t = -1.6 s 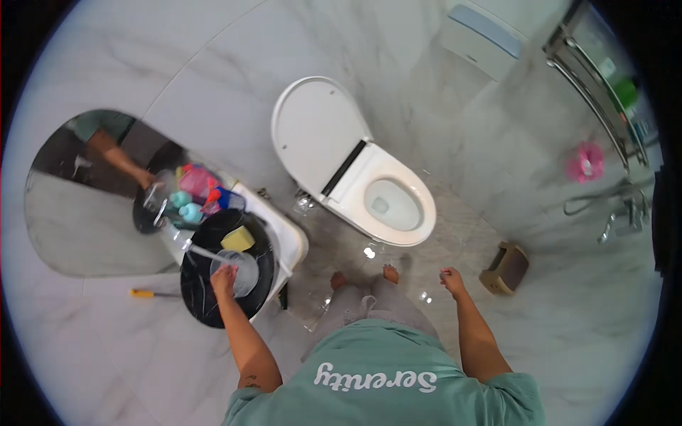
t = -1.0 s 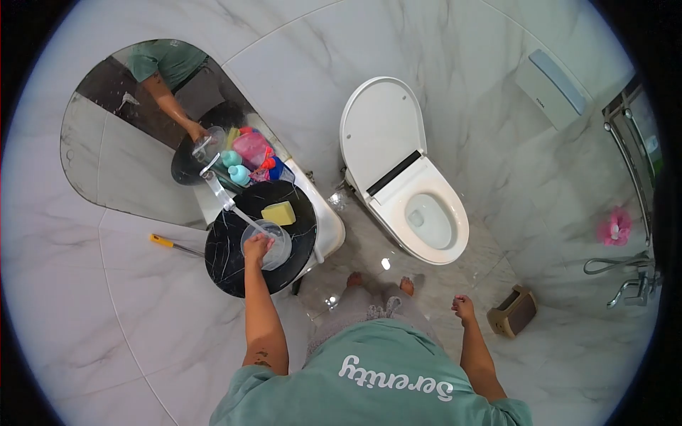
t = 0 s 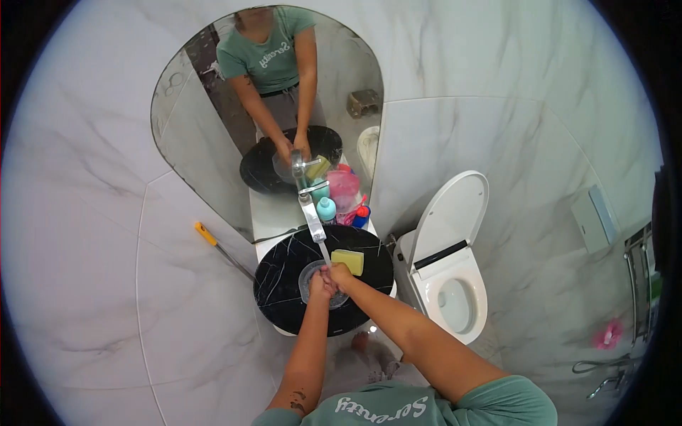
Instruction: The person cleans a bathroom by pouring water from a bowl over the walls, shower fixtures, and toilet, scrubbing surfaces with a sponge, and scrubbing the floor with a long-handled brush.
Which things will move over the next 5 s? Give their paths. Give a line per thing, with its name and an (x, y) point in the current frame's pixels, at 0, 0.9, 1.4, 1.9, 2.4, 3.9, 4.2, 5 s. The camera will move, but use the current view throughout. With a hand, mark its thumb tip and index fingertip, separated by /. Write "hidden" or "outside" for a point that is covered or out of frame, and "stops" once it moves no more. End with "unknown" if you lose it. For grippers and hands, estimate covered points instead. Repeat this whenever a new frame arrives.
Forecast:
left hand: (316, 267)/(323, 266) (325, 267)/(333, 266) (327, 266)/(333, 266) (328, 269)/(332, 270) (321, 270)/(327, 269) (331, 272)/(335, 266) (330, 271)/(332, 270) (331, 271)/(337, 273)
right hand: (325, 267)/(320, 269) (331, 267)/(325, 272) (334, 269)/(328, 269) (333, 281)/(327, 279) (331, 272)/(324, 268) stops

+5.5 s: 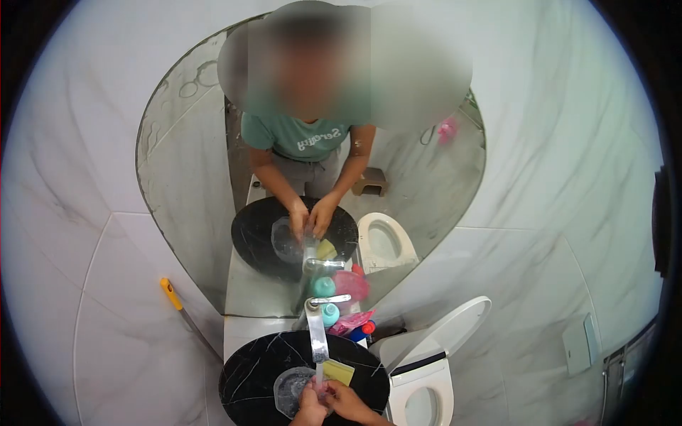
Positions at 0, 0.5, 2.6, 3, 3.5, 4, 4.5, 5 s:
clear plastic bowl: (298, 392) (298, 392) (298, 392) (298, 392) (298, 392) (302, 391) outside (458, 388)
left hand: (313, 379)/(321, 377) (314, 394)/(311, 381) (312, 395)/(315, 387) (316, 399)/(315, 386) (288, 403)/(274, 381) (272, 395)/(273, 391) outside/(331, 425) (423, 370)/(414, 366)
right hand: (324, 391)/(321, 386) (357, 366)/(357, 354) (325, 346)/(321, 322) (325, 338)/(327, 310) (353, 377)/(362, 367) (332, 407)/(333, 395) outside/(403, 417) (466, 404)/(469, 384)

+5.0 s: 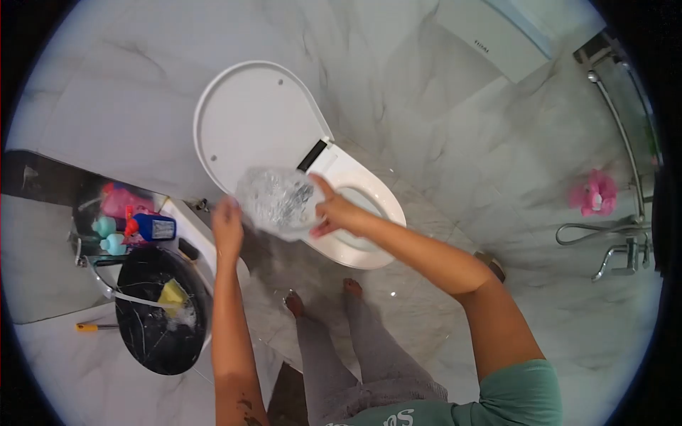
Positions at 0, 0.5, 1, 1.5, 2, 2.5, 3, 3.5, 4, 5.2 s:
clear plastic bowl: (279, 202) (379, 174) (442, 244) (452, 219) (327, 149) (296, 146) (160, 273) (152, 339) (170, 306) (163, 311)
yellow sponge: (173, 297) (173, 297) (173, 297) (173, 297) (173, 297) (173, 297) (173, 297) (170, 301) (158, 290) (166, 317)
white toilet lid: (257, 121) (264, 132) (344, 186) (341, 211) stops
left hand: (232, 206)/(227, 206) (211, 137)/(211, 144) (331, 248)/(326, 221) (358, 266)/(364, 254) (291, 181)/(274, 171) (313, 234)/(295, 222) (233, 352)/(236, 342) (149, 359)/(143, 351) (161, 326)/(159, 320) (138, 330)/(130, 326)
right hand: (319, 215)/(315, 179) (403, 189)/(403, 168) (456, 263)/(462, 246) (469, 230)/(476, 211) (345, 155)/(342, 128) (307, 160)/(293, 137) (163, 276)/(151, 237) (165, 306)/(144, 297) (156, 309)/(138, 288) (75, 268)/(76, 261)

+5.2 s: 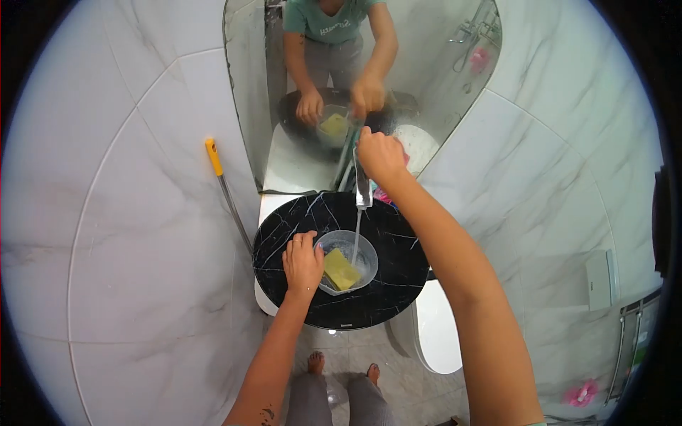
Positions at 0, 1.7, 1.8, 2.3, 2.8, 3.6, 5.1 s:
long floor brush with yellow grip: (237, 219) (237, 219) (237, 219) (237, 219) (237, 219) (239, 218) outside
chrome faucet lever: (364, 136) (361, 153) stops
left hand: (319, 247)/(313, 234) (377, 379)/(371, 371) (349, 394)/(340, 390) (359, 366)/(355, 361) (286, 389)/(284, 387) (235, 192)/(218, 192) outside
right hand: (362, 143)/(369, 142) outside outside outside (474, 409)/(470, 407) outside/(449, 420) outside

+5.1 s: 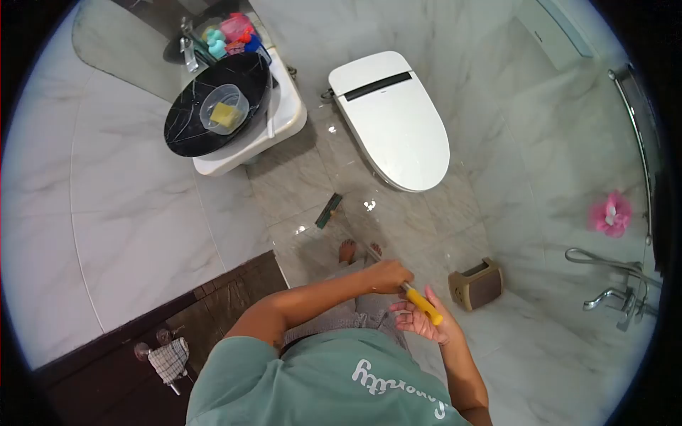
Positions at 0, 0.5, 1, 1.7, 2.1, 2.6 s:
long floor brush with yellow grip: (379, 259) (364, 242) (380, 255) (357, 209) (367, 251) (344, 192)
left hand: (402, 288)/(402, 281) (370, 259)/(370, 256) (392, 271)/(387, 275) (355, 203)/(358, 209) (371, 254)/(376, 260) (347, 193)/(350, 200)
right hand: (420, 289)/(399, 294) (391, 295)/(379, 294) (413, 305)/(404, 302) (380, 255)/(379, 242) (398, 313)/(392, 308) (367, 232)/(366, 225)

